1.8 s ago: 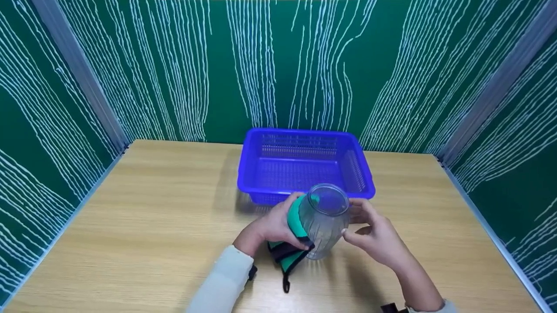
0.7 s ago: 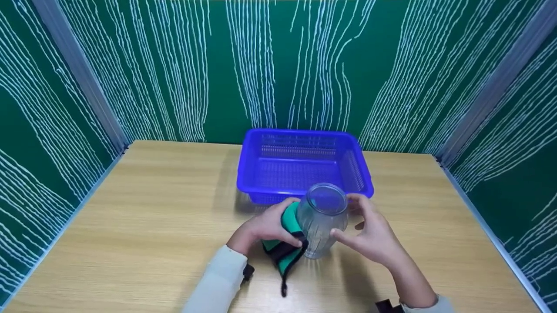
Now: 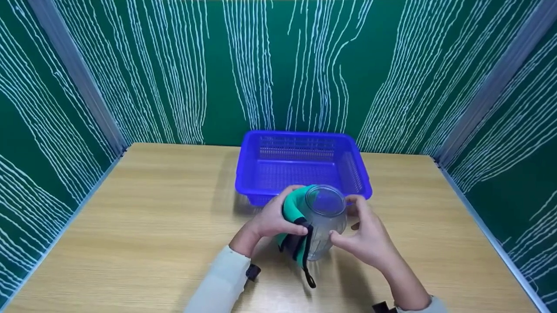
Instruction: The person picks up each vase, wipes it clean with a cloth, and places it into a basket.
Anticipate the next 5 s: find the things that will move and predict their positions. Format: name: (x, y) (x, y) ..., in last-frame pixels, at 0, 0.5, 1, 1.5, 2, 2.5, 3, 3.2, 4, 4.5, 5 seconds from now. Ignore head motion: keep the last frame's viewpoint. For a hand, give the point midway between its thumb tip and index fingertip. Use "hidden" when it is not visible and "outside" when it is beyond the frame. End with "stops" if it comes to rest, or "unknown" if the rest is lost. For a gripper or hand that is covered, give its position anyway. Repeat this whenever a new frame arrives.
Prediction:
green cloth with black trim: (296, 224) (298, 222) (298, 222) (296, 226) (292, 235) (287, 241) (286, 243) (286, 241) (295, 223) stops
left hand: (319, 206) (322, 201) (325, 200) (322, 207) (318, 217) (316, 225) (315, 228) (314, 225) (320, 201) (323, 200) (322, 207)

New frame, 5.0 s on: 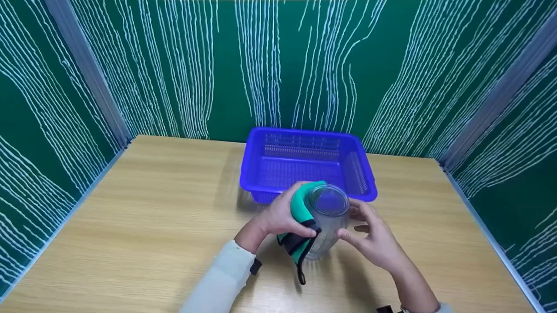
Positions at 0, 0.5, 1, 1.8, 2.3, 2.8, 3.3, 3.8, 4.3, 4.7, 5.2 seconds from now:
green cloth with black trim: (301, 223) (294, 234) (288, 241) (294, 228) (299, 219) (300, 220) (298, 225) (293, 233) (289, 240) (287, 242) (288, 235)
left hand: (328, 207) (322, 217) (317, 227) (319, 208) (326, 197) (331, 200) (326, 205) (322, 214) (319, 224) (318, 229) (317, 217)

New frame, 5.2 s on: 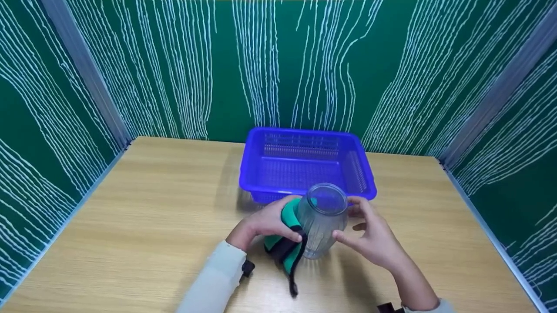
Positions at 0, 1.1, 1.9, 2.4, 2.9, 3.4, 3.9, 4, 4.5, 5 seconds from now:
green cloth with black trim: (288, 235) (301, 220) (296, 234) (290, 240) (289, 244) (277, 243) (260, 252) (257, 254) (264, 263) (260, 261)
left hand: (316, 216) (329, 200) (321, 215) (319, 224) (317, 231) (303, 230) (287, 236) (287, 239) (283, 256) (284, 234)

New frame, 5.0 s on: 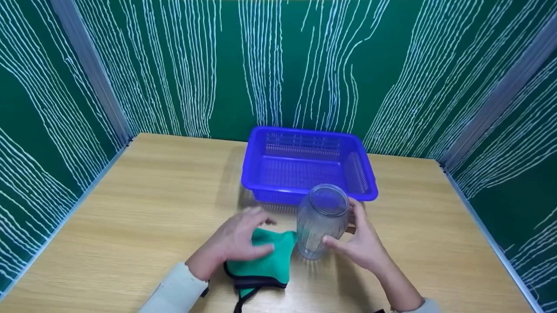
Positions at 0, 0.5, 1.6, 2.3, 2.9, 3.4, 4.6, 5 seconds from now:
clear glass vase: (323, 222) (322, 222) (321, 221) (330, 212) (340, 189) (341, 167) (331, 148) (328, 152)
left hand: (285, 233) (285, 190) (290, 187) stops
right hand: (343, 217) (341, 218) (337, 214) (346, 203) (357, 179) (357, 158) (345, 137) (341, 140)

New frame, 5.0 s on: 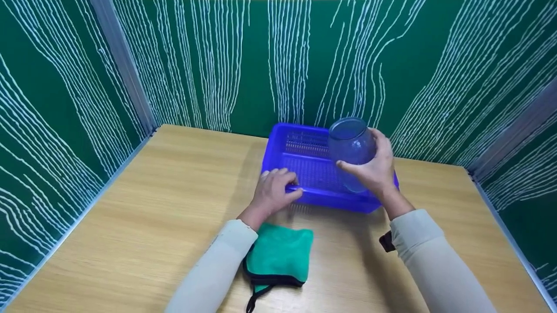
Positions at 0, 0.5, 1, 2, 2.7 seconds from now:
clear glass vase: (352, 154) (346, 159) (344, 162) (326, 163) (315, 166)
right hand: (366, 142) (358, 147) (352, 153) (330, 156) (320, 160)

